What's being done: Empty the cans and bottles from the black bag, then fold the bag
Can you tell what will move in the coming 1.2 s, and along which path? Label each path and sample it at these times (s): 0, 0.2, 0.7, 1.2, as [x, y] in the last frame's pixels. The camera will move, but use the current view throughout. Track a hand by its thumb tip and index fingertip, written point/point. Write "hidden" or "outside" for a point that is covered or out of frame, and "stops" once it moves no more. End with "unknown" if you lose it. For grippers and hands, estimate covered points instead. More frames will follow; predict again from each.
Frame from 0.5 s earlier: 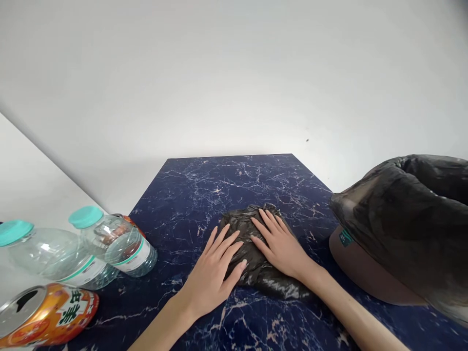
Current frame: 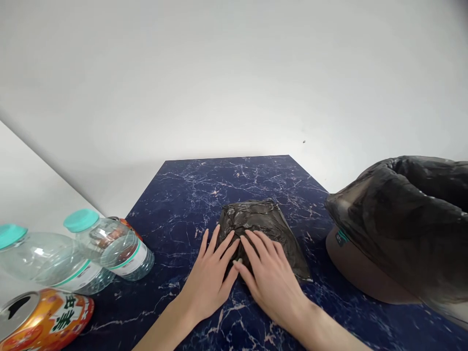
folded black plastic bag: [262, 240] [262, 234] [282, 204] [292, 201]
left hand: [239, 264]/[242, 237] [229, 251]/[232, 230] [230, 250]/[231, 235] [231, 251]/[232, 240]
right hand: [239, 261]/[241, 237] [239, 262]/[241, 237] [279, 222]/[274, 210] [268, 224]/[275, 212]

